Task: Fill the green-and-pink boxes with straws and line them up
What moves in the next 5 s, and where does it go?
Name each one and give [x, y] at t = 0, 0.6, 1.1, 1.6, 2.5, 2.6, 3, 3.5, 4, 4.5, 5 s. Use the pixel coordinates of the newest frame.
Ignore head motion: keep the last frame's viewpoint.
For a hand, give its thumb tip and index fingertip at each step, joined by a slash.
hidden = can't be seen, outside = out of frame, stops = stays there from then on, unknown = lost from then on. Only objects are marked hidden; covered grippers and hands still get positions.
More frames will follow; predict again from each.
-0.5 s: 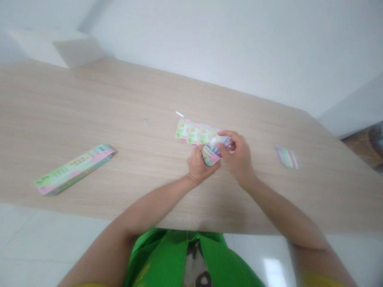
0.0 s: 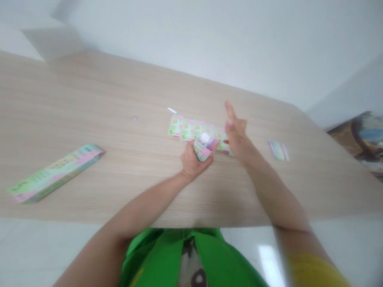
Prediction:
green-and-pink box: [203, 149] [202, 150] [202, 151] [205, 151] [210, 158] [208, 158] [211, 156] [210, 148] [212, 152] [208, 148] [214, 148]
bundle of purple and pastel straws: [210, 143] [206, 147] [206, 148] [210, 148] [213, 155] [210, 156] hidden hidden hidden hidden hidden
left hand: [210, 155]/[196, 141] [209, 156]/[196, 143] [213, 158]/[198, 146] [213, 160]/[200, 144] [216, 164]/[203, 151] [216, 163]/[203, 151] [217, 165]/[208, 150] [219, 159]/[200, 134] [215, 159]/[209, 138] [215, 155]/[196, 135] [222, 155]/[204, 135]
right hand: [227, 122]/[220, 114] [225, 136]/[226, 138] [219, 148]/[215, 145] [221, 152]/[217, 144] [231, 148]/[242, 159] [224, 153]/[232, 161] [221, 157]/[224, 165] [242, 140]/[229, 145] [219, 145]/[209, 141] [220, 143]/[210, 137] [223, 137]/[212, 140]

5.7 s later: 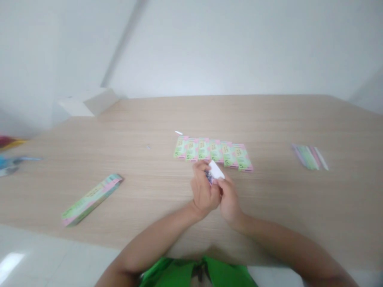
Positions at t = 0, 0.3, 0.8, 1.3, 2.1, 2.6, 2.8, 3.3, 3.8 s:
green-and-pink box: [214, 173] [210, 169] [213, 175] [211, 175] [220, 172] [218, 174] [217, 174] [213, 178] [206, 177]
left hand: [214, 179]/[211, 169] [219, 176]/[209, 163] [222, 186]/[202, 164] [220, 185]/[202, 164] [224, 182]/[209, 161] [223, 180]/[210, 161] [222, 182]/[210, 161] [223, 185]/[205, 162] [216, 182]/[198, 161]
right hand: [217, 173]/[207, 171] [212, 168]/[206, 160] [216, 165]/[208, 160] [211, 168]/[203, 161] [221, 162]/[217, 158] [219, 162]/[216, 159] [218, 162]/[215, 160] [214, 165]/[208, 162] [209, 174]/[201, 162]

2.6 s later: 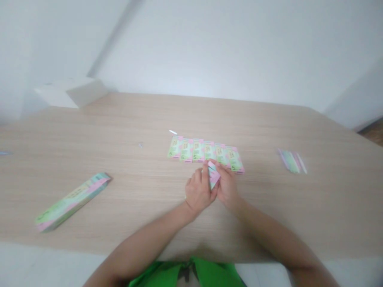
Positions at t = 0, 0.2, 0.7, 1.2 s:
green-and-pink box: [214, 175] [212, 175] [209, 179] [202, 178]
left hand: [218, 181]/[206, 162] [217, 183]/[206, 162] [217, 186]/[202, 163] [211, 184]/[194, 162]
right hand: [215, 164]/[212, 161] [215, 163]/[212, 162] [211, 166]/[205, 163] [205, 175]/[198, 164]

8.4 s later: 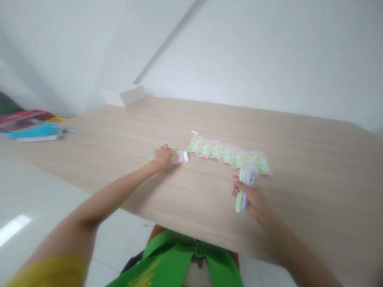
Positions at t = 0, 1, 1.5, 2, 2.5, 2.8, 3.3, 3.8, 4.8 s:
green-and-pink box: [174, 157] [201, 177] [198, 166] [205, 177] [223, 185] [223, 185] [225, 185] [229, 179] [233, 177]
bunch of pastel straws: [245, 190] [256, 170] [250, 172] [245, 172] [257, 172] [259, 171] [257, 169] [254, 160] [274, 152]
left hand: [176, 163]/[172, 154] [206, 184]/[203, 169] [205, 176]/[194, 154] [205, 184]/[203, 176] [227, 192]/[224, 175] [228, 193]/[224, 177] [230, 194]/[227, 176] [235, 187]/[230, 170] [240, 186]/[231, 168]
right hand: [233, 179]/[235, 179] [251, 156]/[256, 161] [245, 158]/[250, 165] [243, 157]/[244, 160] [254, 158]/[253, 161] [256, 160]/[251, 163] [246, 163]/[241, 160] [246, 152]/[240, 151] [264, 138]/[263, 139]

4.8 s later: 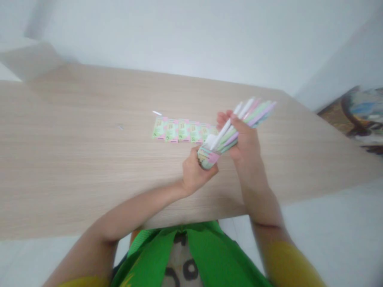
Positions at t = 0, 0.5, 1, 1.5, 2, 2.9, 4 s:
green-and-pink box: [206, 156] [210, 156] [204, 157] [207, 157] [208, 163] [211, 166] [186, 136]
bunch of pastel straws: [242, 125] [248, 134] [240, 134] [245, 137] [237, 139] [229, 137] [221, 146]
left hand: [214, 164]/[203, 148] [214, 168]/[209, 147] [209, 169]/[206, 146] [210, 169]/[205, 147] [212, 174]/[207, 153] [211, 176]/[208, 154] [191, 145]/[182, 135]
right hand: [232, 112]/[232, 112] [238, 127]/[241, 121] [228, 124]/[235, 122] [234, 131]/[241, 126] [226, 131]/[226, 129] [218, 131]/[218, 133] [211, 147]/[213, 146]

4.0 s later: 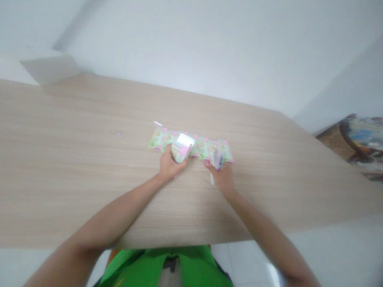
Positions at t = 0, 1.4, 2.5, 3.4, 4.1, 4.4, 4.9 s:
green-and-pink box: [182, 148] [180, 152] [192, 156] [199, 179] [194, 176] [194, 175] [190, 168]
bunch of pastel straws: [216, 161] [201, 166] [208, 168] stops
few pastel straws: hidden hidden [204, 194] hidden [205, 183] [206, 183] [198, 172]
left hand: [186, 158]/[179, 147] [188, 160]/[175, 148] [193, 167]/[186, 150] [203, 188]/[198, 168] [199, 185]/[194, 166] [200, 185]/[195, 166] [195, 176]/[189, 159]
right hand: [206, 162]/[208, 160] [208, 172]/[208, 167] [199, 183]/[203, 188] unknown

